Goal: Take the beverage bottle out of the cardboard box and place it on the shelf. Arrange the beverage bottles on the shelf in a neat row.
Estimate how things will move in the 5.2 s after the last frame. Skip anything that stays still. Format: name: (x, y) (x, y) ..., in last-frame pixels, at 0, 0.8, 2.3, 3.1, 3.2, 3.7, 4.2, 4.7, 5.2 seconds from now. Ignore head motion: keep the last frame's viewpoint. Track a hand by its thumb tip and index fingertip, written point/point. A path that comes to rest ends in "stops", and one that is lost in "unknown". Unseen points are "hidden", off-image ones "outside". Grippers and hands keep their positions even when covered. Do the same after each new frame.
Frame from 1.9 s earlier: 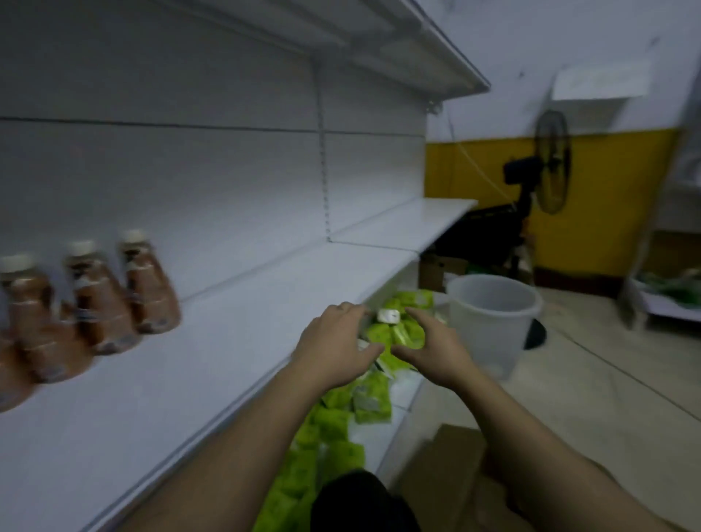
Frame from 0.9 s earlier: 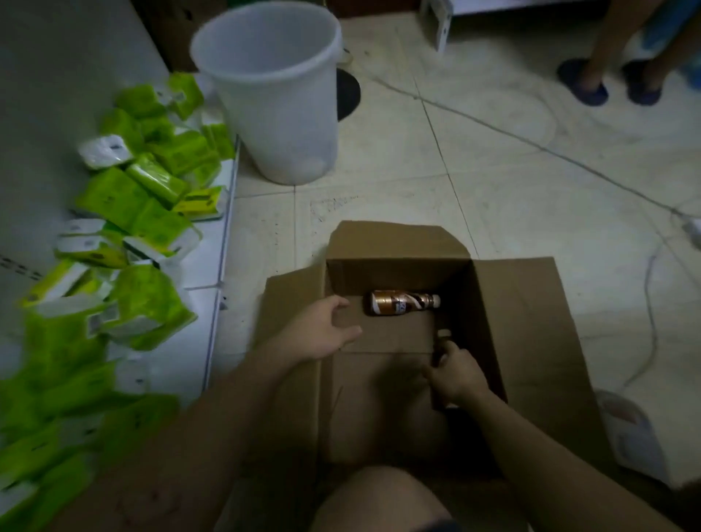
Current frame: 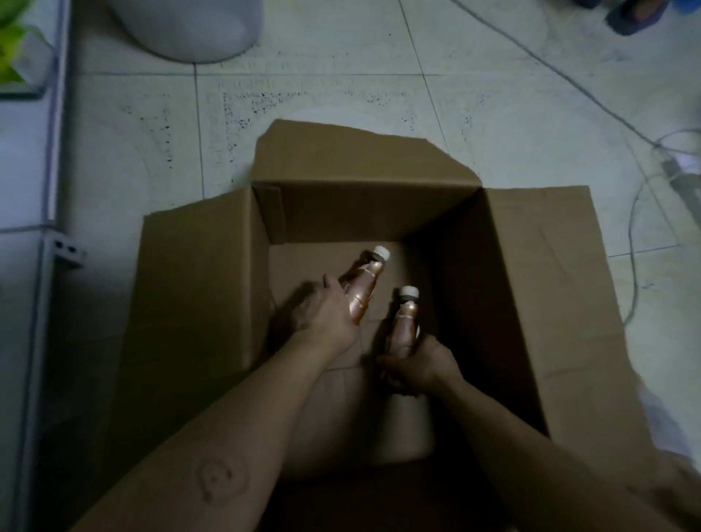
brown Nescafe bottle: (403, 329) (495, 255) hidden hidden hidden hidden hidden hidden hidden
brown Nescafe bottle: (360, 285) (328, 202) hidden hidden hidden hidden hidden hidden hidden
left hand: (357, 331)/(333, 284) (385, 379)/(277, 187) unknown
right hand: (375, 361)/(412, 349) (394, 359)/(414, 244) unknown

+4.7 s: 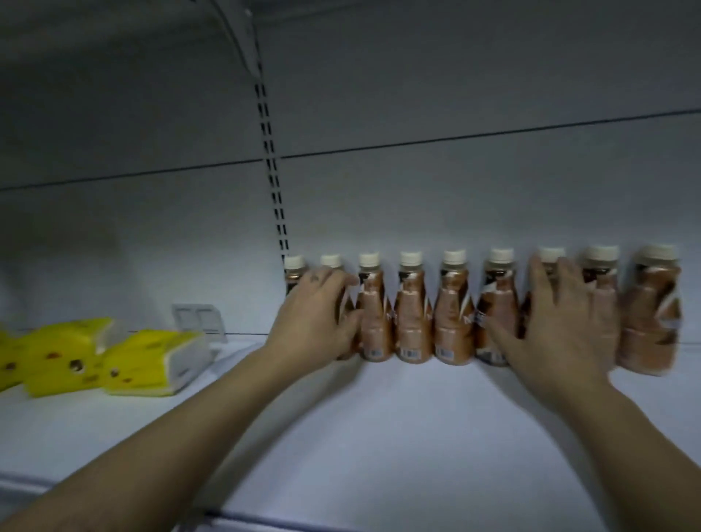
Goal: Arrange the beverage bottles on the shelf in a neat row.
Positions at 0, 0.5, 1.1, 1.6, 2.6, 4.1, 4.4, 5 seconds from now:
brown Nescafe bottle: (294, 283) (294, 283) (294, 283) (294, 283) (296, 305) (298, 288) stops
brown Nescafe bottle: (337, 298) (337, 298) (324, 302) (326, 308) (334, 318) stops
left hand: (359, 310)/(356, 282) (328, 266)/(326, 227) (339, 265)/(347, 251) (348, 264)/(339, 254) (303, 286)/(311, 262) (399, 260)/(414, 219) (414, 267)/(434, 246) (428, 264)/(423, 251)
right hand: (490, 316)/(540, 260) (431, 295)/(454, 251) (353, 270)/(373, 251) (350, 271)/(373, 248) (363, 270)/(368, 244) (444, 238)/(461, 223) (438, 257)/(453, 240) (443, 262)/(453, 248)

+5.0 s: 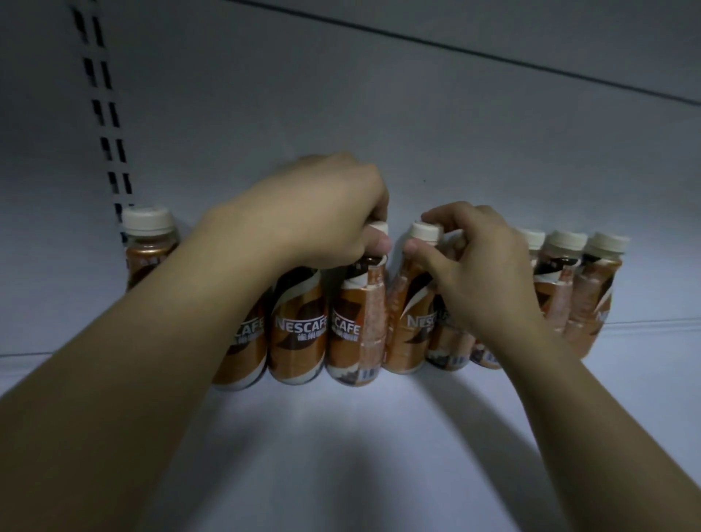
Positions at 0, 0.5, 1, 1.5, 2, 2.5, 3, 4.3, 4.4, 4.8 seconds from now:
brown Nescafe bottle: (357, 313) (359, 310) (358, 310) (360, 310) (365, 337) stops
brown Nescafe bottle: (413, 302) (416, 302) (413, 304) (420, 306) (447, 342) stops
brown Nescafe bottle: (450, 338) (450, 338) (450, 338) (450, 338) (458, 308) (454, 305) (458, 310) (467, 322) stops
brown Nescafe bottle: (529, 255) (529, 255) (529, 255) (529, 255) (518, 307) (511, 303) (512, 302) (507, 317) stops
brown Nescafe bottle: (556, 285) (556, 285) (556, 285) (556, 285) (556, 285) (556, 285) (556, 285) (556, 285) (556, 285) (596, 306)
brown Nescafe bottle: (594, 294) (594, 294) (594, 294) (594, 294) (594, 294) (594, 294) (594, 294) (594, 294) (594, 294) (644, 303)
left hand: (397, 244)/(381, 222) (413, 239)/(363, 216) (407, 247)/(377, 215) (410, 248)/(374, 217) (504, 240)/(514, 193) (498, 258)/(498, 229) (514, 256)/(481, 228) (573, 235)/(572, 190) (583, 250)/(588, 209) (565, 252)/(584, 235)
right hand: (410, 241)/(422, 221) (415, 242)/(418, 207) (409, 239)/(422, 207) (408, 242)/(422, 201) (519, 227)/(530, 217) (505, 249)/(532, 223) (521, 242)/(537, 216) (643, 196)/(638, 186) (656, 212)/(657, 198) (589, 257)/(619, 229)

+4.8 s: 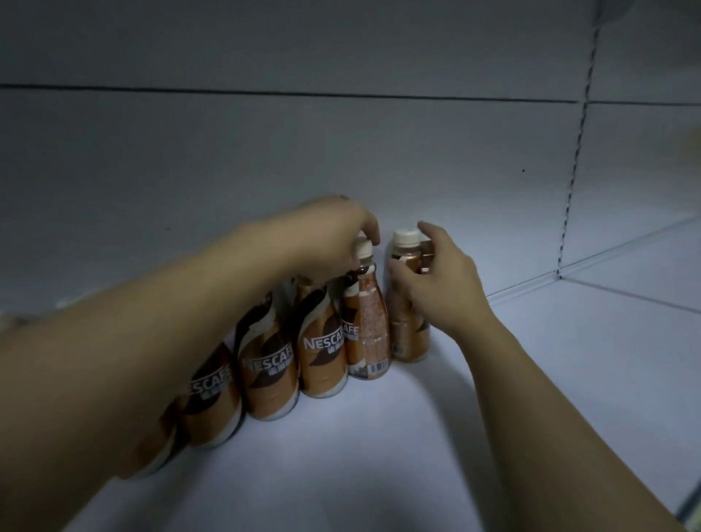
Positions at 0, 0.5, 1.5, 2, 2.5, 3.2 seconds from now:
brown Nescafe bottle: (321, 338) (367, 322) (367, 318) (323, 341) stops
left hand: (358, 260)/(378, 238) (387, 259)/(355, 244) (376, 270)/(361, 239) (343, 296)/(335, 238) (334, 302)/(308, 260) (329, 310)/(304, 239)
right hand: (388, 258)/(414, 222) (407, 270)/(406, 240) (412, 275)/(412, 258) (383, 279)/(412, 242) (361, 316)/(406, 241) (355, 322)/(403, 248)

